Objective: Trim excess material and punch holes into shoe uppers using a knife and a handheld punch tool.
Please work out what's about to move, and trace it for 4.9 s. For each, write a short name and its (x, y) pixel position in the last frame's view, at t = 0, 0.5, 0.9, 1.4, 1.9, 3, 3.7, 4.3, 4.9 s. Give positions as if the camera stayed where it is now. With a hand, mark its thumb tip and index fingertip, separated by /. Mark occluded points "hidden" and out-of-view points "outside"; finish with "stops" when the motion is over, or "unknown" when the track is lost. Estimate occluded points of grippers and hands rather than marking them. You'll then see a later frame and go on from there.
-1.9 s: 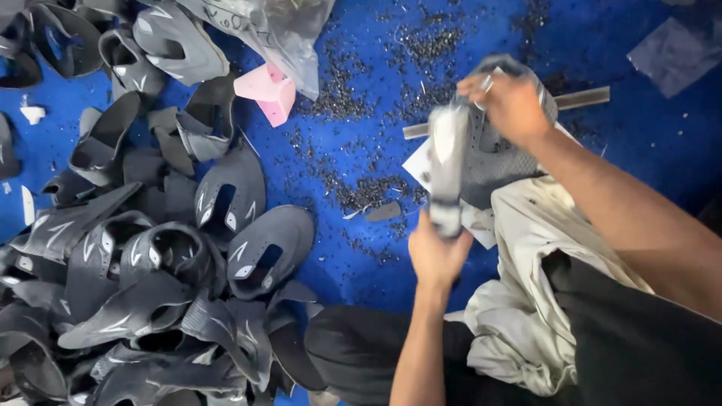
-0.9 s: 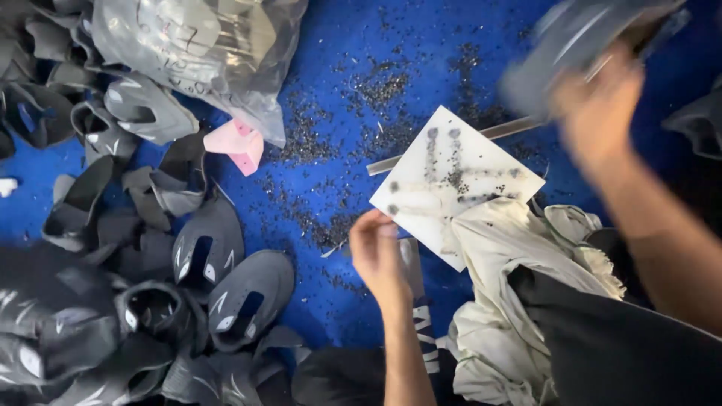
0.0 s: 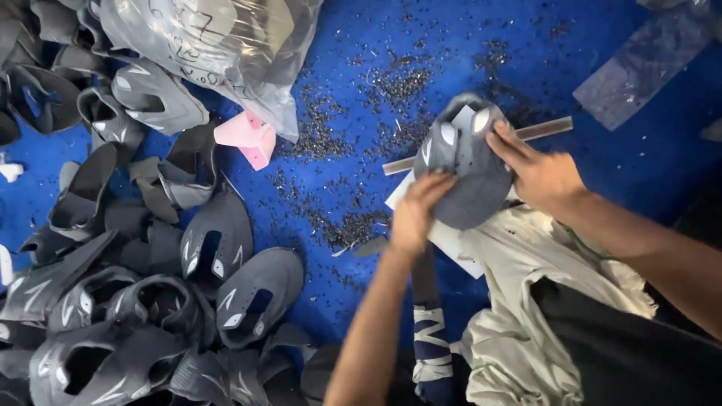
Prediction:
flat metal blade with cloth-wrapped handle: (429, 321) (429, 321) (429, 321) (429, 321) (429, 321) (383, 383) (452, 219) (435, 234) (351, 376)
small metal hole punch: (589, 124) (571, 142) (562, 155) hidden hidden (469, 150) (470, 149) (471, 148) (469, 134)
gray shoe upper with white markings: (465, 160) (454, 127) (426, 125) (457, 158) (460, 155) (464, 147) (456, 148) stops
white square punching board: (457, 231) (474, 192) (465, 203) (433, 236) stops
long narrow metal strip: (541, 129) (530, 132) (530, 161) (544, 144) stops
left hand: (427, 196)/(451, 176) (413, 183)/(399, 168) (408, 185)/(375, 169) (426, 211)/(439, 188) (454, 226)/(457, 197) (453, 325)/(395, 295) (466, 275)/(434, 263) (460, 281)/(436, 270) (452, 302)/(407, 291)
right hand: (519, 168)/(492, 139) (556, 145)/(554, 136) (534, 161)/(546, 126) (504, 193)/(465, 149) (505, 205)/(476, 178) (469, 158)/(466, 159) (482, 170)/(463, 160) (468, 147)/(467, 152) (459, 136)/(454, 142)

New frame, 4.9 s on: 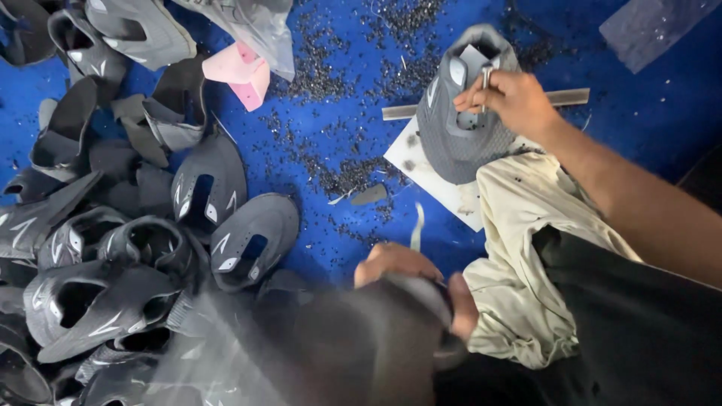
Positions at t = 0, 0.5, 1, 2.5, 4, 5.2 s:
flat metal blade with cloth-wrapped handle: (350, 344) (423, 190) (457, 176) (391, 212) (432, 170) (436, 272)
small metal hole punch: (485, 88) (492, 73) (503, 70) (456, 93) (474, 66) outside
gray shoe upper with white markings: (468, 107) (479, 115) (480, 107) (483, 104) (490, 112) (482, 95)
left hand: (460, 271)/(412, 257) (461, 240)/(435, 231) (473, 227)/(448, 218) (438, 249)/(414, 243) (460, 215)/(435, 202) (438, 285)/(405, 269)
right hand: (474, 90)/(467, 98) (487, 71)/(479, 78) (495, 75)/(484, 74) (447, 96)/(443, 101) (465, 69)/(459, 70) (554, 8)/(544, 10)

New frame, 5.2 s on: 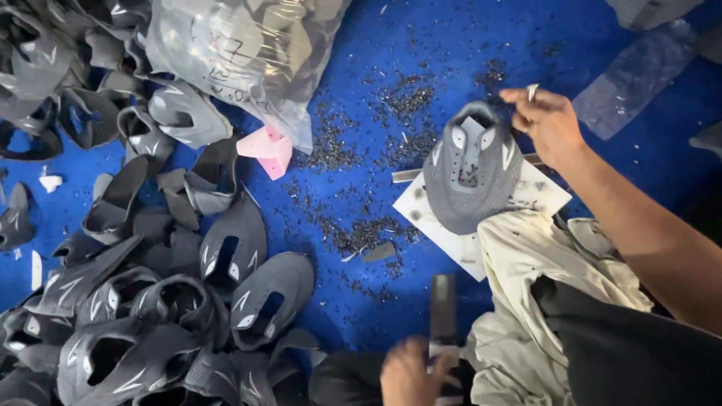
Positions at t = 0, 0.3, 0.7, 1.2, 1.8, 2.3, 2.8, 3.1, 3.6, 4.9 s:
flat metal blade with cloth-wrapped handle: (443, 327) (437, 329) (437, 329) (437, 329) (437, 329) (437, 329) (437, 329) (431, 306) (403, 346) (392, 349)
small metal hole punch: (531, 94) (511, 129) (511, 171) (510, 238) hidden hidden (498, 156) (480, 169) (482, 194) (482, 153)
gray shoe upper with white markings: hidden outside (631, 28) (471, 171) (468, 97) (469, 182) (464, 186) (471, 181) (475, 189) (466, 181)
left hand: (448, 342)/(415, 327) (446, 175)/(415, 174) (378, 250)/(387, 241) (444, 200)/(418, 185) (411, 123)/(425, 97) (448, 241)/(466, 217) (460, 323)/(426, 286) (460, 358)/(426, 329) (469, 298)/(429, 290) (463, 287)/(437, 284)
right hand: (519, 101)/(511, 102) (500, 132)/(504, 120) (614, 28)/(632, 16) (518, 241)/(504, 236) (503, 80)/(492, 59) (514, 225)/(488, 202) (490, 167)/(480, 162) (474, 171)/(472, 173) (478, 199)/(464, 191) (480, 155)/(476, 162)

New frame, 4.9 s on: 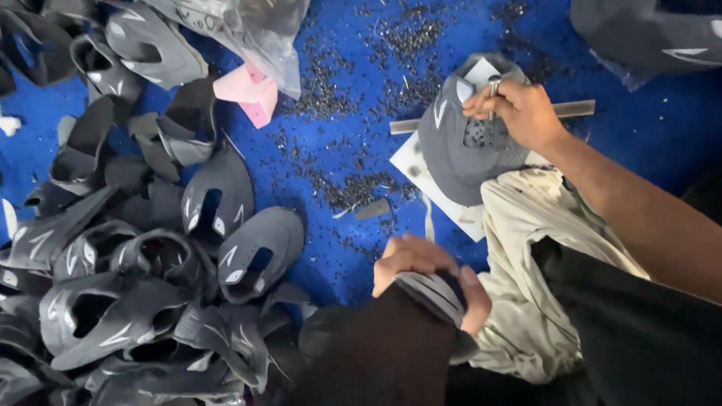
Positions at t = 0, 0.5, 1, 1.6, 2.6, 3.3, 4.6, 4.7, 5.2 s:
flat metal blade with cloth-wrapped handle: (389, 344) (377, 230) (419, 178) (417, 208) (429, 223) (424, 191) (435, 278) (436, 306) (447, 281)
small metal hole punch: (493, 96) (495, 74) (501, 60) (488, 77) (459, 130) (470, 83) (573, 27) (591, 32) (668, 44)
gray shoe upper with white markings: (474, 130) (476, 127) (485, 132) (479, 133) (482, 136) (489, 131) (483, 125) (483, 125) (325, 129)
gray shoe upper with white markings: (649, 32) (649, 32) (649, 32) (649, 32) (649, 32) (649, 32) (649, 32) (649, 32) outside
left hand: (468, 255)/(440, 254) (471, 235)/(427, 217) (466, 229)/(437, 221) (451, 251)/(432, 245) (457, 234)/(432, 224) (456, 230)/(434, 223) (457, 315)/(421, 310) (435, 301)/(407, 287) (361, 189)/(344, 180)
right hand: (490, 99)/(485, 107) (489, 73)/(482, 80) (497, 47)/(488, 63) (479, 81)/(471, 82) (453, 136)/(445, 132) (468, 81)/(463, 87) (582, 14)/(565, 27) (577, 28)/(566, 37) (621, 52)/(637, 24)

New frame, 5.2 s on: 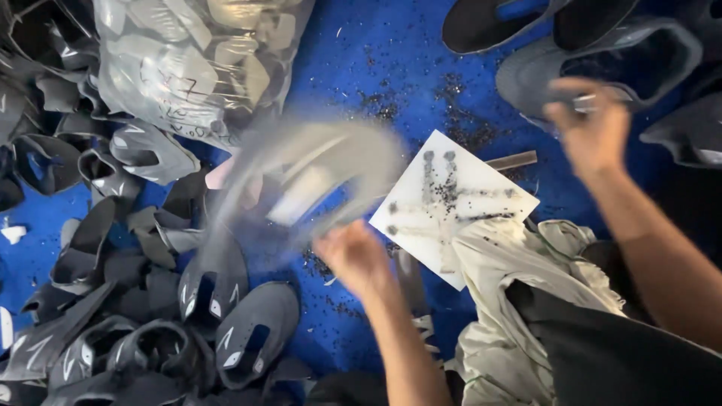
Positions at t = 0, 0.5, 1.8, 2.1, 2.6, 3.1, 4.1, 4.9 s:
flat metal blade with cloth-wrapped handle: (415, 304) (415, 304) (415, 304) (374, 320) (365, 275) (292, 310) (336, 325) (415, 199)
small metal hole punch: (583, 103) (474, 178) (466, 153) (445, 166) (448, 197) (449, 151) (452, 133) (461, 126)
gray shoe upper with white markings: (305, 189) hidden (328, 279) stops
gray shoe upper with white markings: (598, 73) (439, 232) (433, 182) (435, 184) (435, 191) (433, 174) (438, 177) (450, 173)
left hand: (342, 240)/(326, 232) (422, 243)/(408, 219) (448, 314)/(407, 280) (422, 363)/(391, 336) (447, 286)/(425, 277) (424, 303)/(381, 299) (441, 267)/(405, 260) (452, 247)/(428, 241)
right hand: (549, 110)/(555, 88) (468, 197)/(454, 192) (463, 162)/(456, 153) (440, 172)/(436, 175) (448, 195)/(431, 189) (445, 159)/(439, 162) (445, 132)/(439, 135) (467, 139)/(459, 128)

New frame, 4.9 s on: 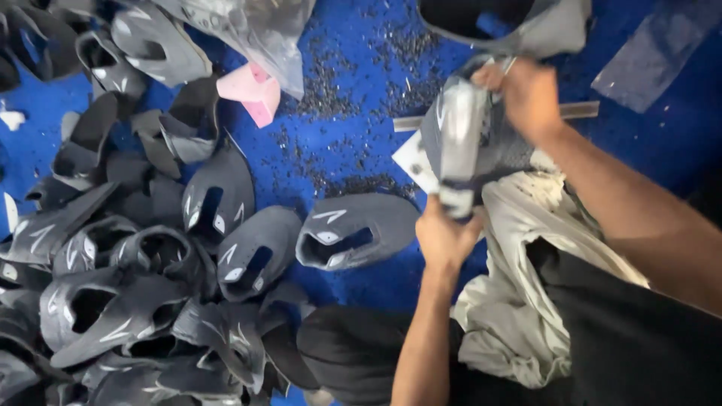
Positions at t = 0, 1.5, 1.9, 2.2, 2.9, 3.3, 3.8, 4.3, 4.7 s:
flat metal blade with cloth-wrapped handle: (460, 152) (349, 240) (420, 188) (444, 179) (434, 226) (430, 303) stops
small metal hole punch: (502, 72) (468, 94) (471, 78) (463, 116) (499, 68) outside (501, 213) hidden hidden
gray shoe upper with white markings: (485, 126) (478, 137) (482, 142) (486, 137) (475, 141) (475, 141) hidden hidden hidden
gray shoe upper with white markings: (504, 25) (504, 25) (504, 25) (504, 25) (504, 25) (543, 17) (462, 141) (470, 25) (467, 128)
left hand: (478, 210)/(452, 201) (444, 249)/(411, 248) (454, 234)/(429, 228) (458, 218)/(432, 215) (454, 277)/(436, 260) (425, 192)/(387, 175) (397, 176)/(385, 154) (423, 69)/(440, 41) (447, 200)/(473, 167)
right hand: (506, 88)/(500, 74) (461, 92)/(455, 100) (465, 77)/(464, 83) (464, 110)/(452, 106) (494, 64)/(492, 70) (578, 11)/outside (492, 218)/(482, 205) (516, 28)/outside (523, 184)/(505, 144)

